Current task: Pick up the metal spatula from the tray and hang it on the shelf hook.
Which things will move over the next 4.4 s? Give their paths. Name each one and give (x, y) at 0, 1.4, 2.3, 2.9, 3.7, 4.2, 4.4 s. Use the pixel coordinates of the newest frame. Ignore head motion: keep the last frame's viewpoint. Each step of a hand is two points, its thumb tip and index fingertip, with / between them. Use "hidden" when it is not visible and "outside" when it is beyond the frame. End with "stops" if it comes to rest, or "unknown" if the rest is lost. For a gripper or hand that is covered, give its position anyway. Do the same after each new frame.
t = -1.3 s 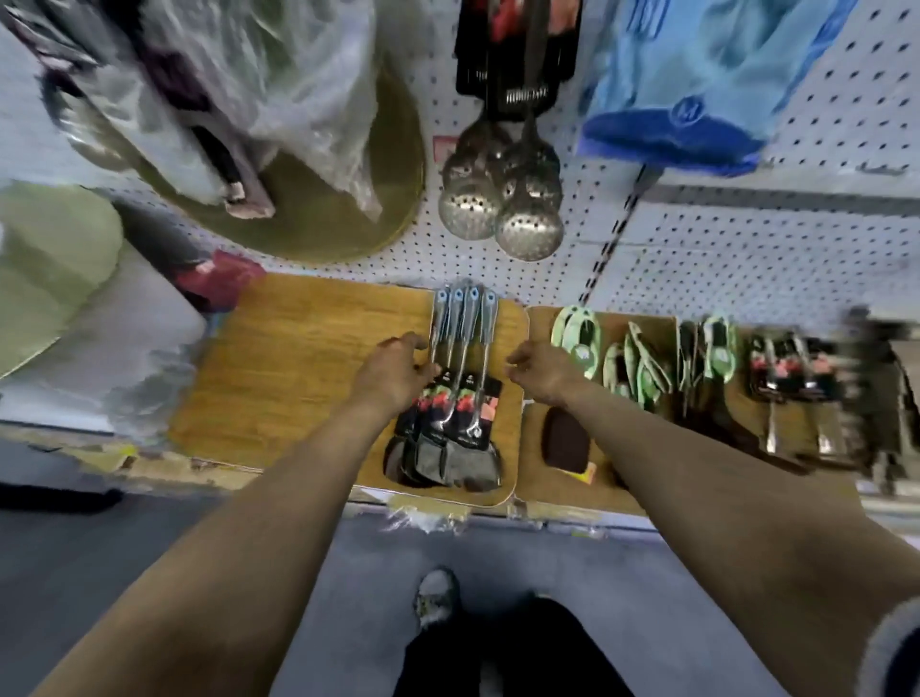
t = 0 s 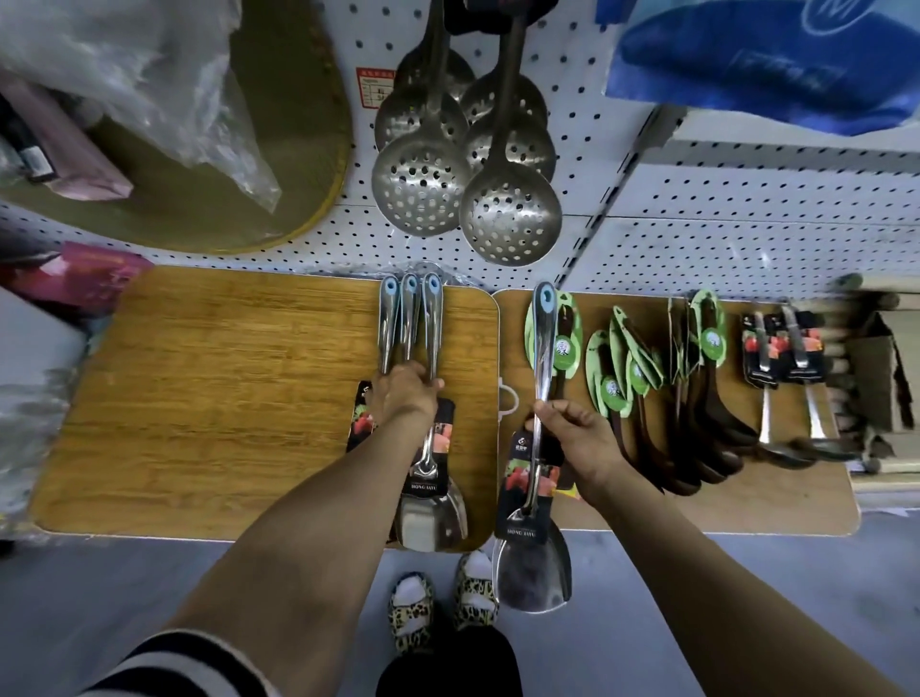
metal spatula with black label: (536, 453) outside outside outside outside outside outside
metal spatula with black label: (430, 417) outside outside outside outside outside outside
left hand: (442, 378)/(425, 370) outside outside outside outside outside outside
right hand: (535, 406)/(532, 416) outside outside outside outside outside outside

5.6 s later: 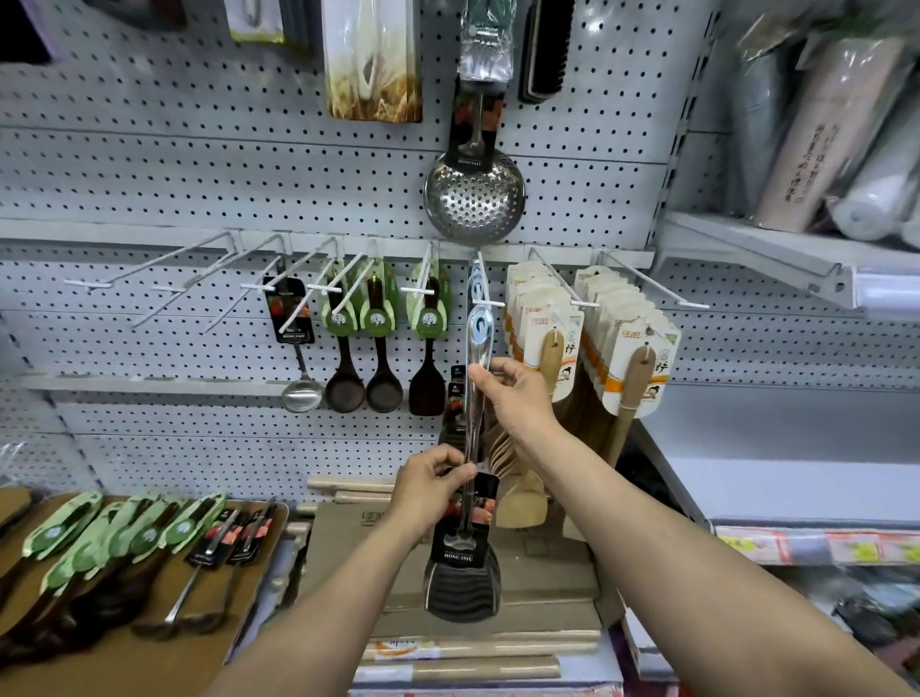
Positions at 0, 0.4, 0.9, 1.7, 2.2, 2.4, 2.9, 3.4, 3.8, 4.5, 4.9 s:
metal spatula with black label: (470, 463) (468, 409) (472, 385) (468, 370) (468, 370) (468, 370) hidden hidden hidden hidden hidden
left hand: (474, 469)/(468, 473) (468, 414)/(462, 419) (469, 397)/(465, 398) (333, 422)/(326, 384) outside outside outside outside outside outside outside
right hand: (469, 367)/(472, 373) (465, 331)/(470, 344) (467, 324)/(476, 314) (401, 403)/(425, 367) (20, 486)/(40, 401) outside outside outside outside outside outside

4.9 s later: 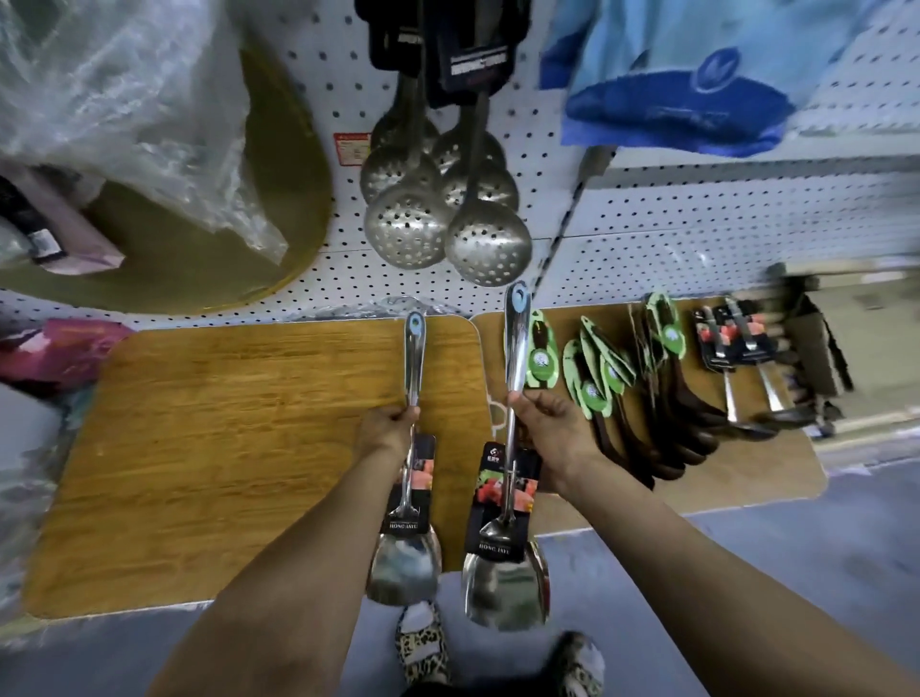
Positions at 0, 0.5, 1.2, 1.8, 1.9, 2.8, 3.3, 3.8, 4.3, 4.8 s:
metal spatula with black label: (510, 460) outside outside outside outside outside outside hidden hidden hidden
metal spatula with black label: (408, 460) (711, 537) outside outside outside outside outside outside outside outside
left hand: (423, 408)/(416, 410) (761, 478)/(748, 484) outside outside outside outside outside outside outside outside
right hand: (509, 397)/(509, 410) outside outside outside outside outside outside outside outside outside

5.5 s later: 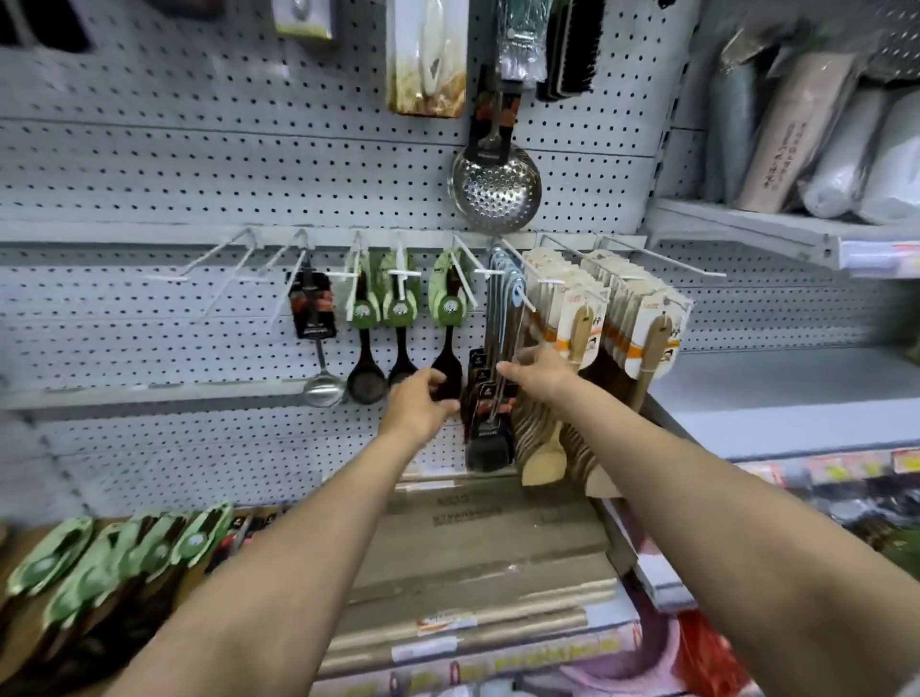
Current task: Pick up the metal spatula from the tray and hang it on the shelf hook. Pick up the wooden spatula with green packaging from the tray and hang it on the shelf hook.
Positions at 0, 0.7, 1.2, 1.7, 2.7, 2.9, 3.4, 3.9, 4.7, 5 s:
wooden spatula with green packaging: hidden hidden (9, 609) (9, 609) (9, 609) (13, 591) (49, 575) (30, 560) (158, 566) (307, 550)
wooden spatula with green packaging: hidden hidden hidden hidden hidden outside (14, 603) outside (112, 572) (231, 561)
left hand: (459, 402)/(445, 380) (40, 430)/(17, 371) outside outside outside outside (49, 570)/(12, 568) (12, 560)/(3, 567) (140, 536)/(133, 539) (255, 521)/(238, 516)
right hand: (496, 363)/(516, 358) (135, 411)/(157, 335) outside outside (22, 569)/(74, 567) (27, 559)/(62, 557) (64, 541)/(76, 546) (35, 519)/(102, 523) (200, 505)/(235, 502) (344, 474)/(362, 472)

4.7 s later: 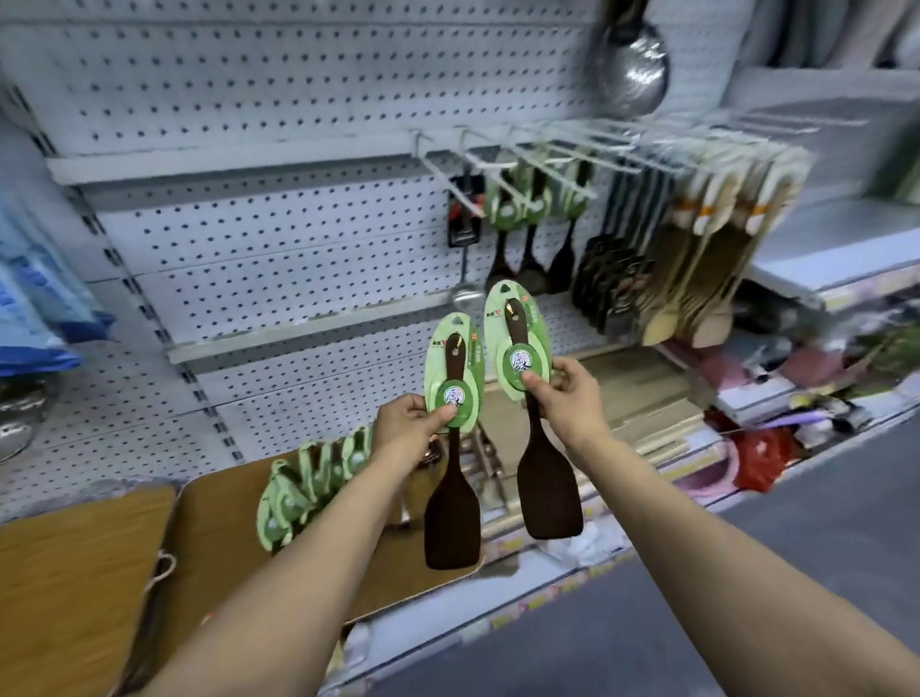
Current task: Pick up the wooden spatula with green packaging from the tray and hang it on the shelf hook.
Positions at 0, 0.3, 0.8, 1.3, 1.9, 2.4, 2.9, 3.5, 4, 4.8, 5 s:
wooden spatula with green packaging: (533, 412) (687, 359) (709, 280) (719, 274) (642, 250) (604, 236) (659, 164) (659, 164) (659, 164) hidden hidden
wooden spatula with green packaging: (454, 441) (579, 398) (625, 325) (652, 321) (620, 307) (595, 298) (631, 308) (661, 291) (642, 283) (593, 250) (591, 252)
left hand: (462, 412)/(443, 420) (583, 369)/(565, 370) (637, 299)/(614, 304) (657, 298)/(644, 303) (630, 283)/(613, 289) (602, 276)/(592, 281) (643, 281)/(627, 286) (678, 263)/(662, 267) (653, 264)/(642, 266) (601, 239)/(590, 243) (600, 240)/(592, 241)
right hand: (523, 371)/(537, 368) (666, 313)/(674, 310) (696, 253)/(699, 247) (692, 251)/(691, 246) (633, 231)/(629, 231) (598, 219)/(597, 220) (651, 230)/(638, 239) (680, 218)/(683, 217) (662, 220)/(663, 219) (608, 200)/(622, 196) (609, 202)/(614, 202)

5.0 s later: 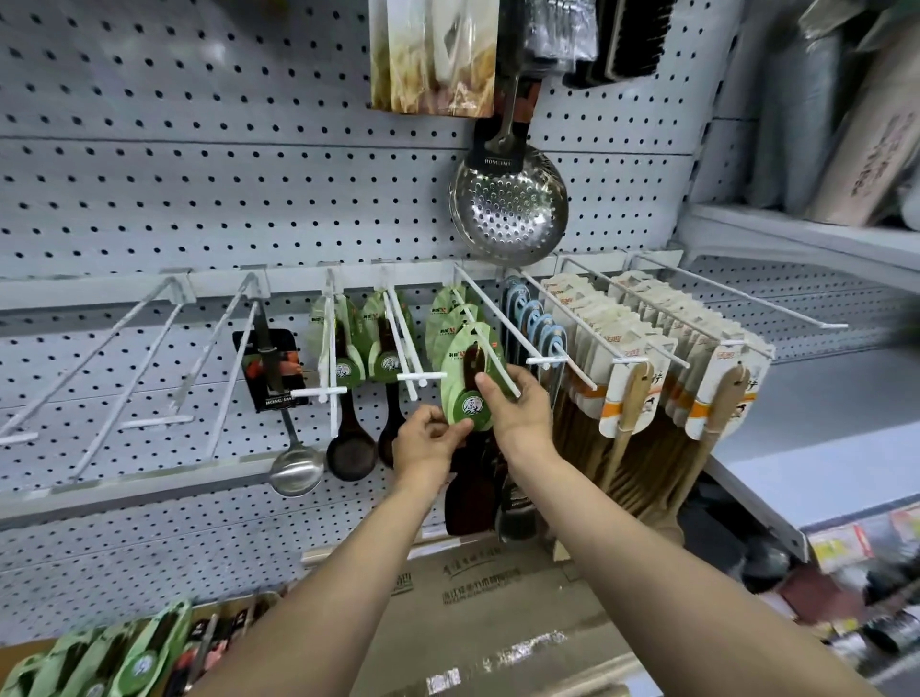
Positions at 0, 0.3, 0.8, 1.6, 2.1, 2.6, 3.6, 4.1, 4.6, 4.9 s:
wooden ladle with green packaging: hidden hidden hidden outside outside outside outside (135, 693) outside outside
left hand: (469, 424)/(455, 426) (452, 449)/(424, 431) outside/(198, 587) outside outside outside outside/(45, 695) (106, 686)/(84, 689) outside outside
right hand: (477, 376)/(488, 375) (473, 423)/(496, 416) (405, 652)/(423, 523) outside outside outside/(30, 696) (116, 668)/(155, 668) (130, 669)/(144, 667) (101, 691)/(113, 689) outside

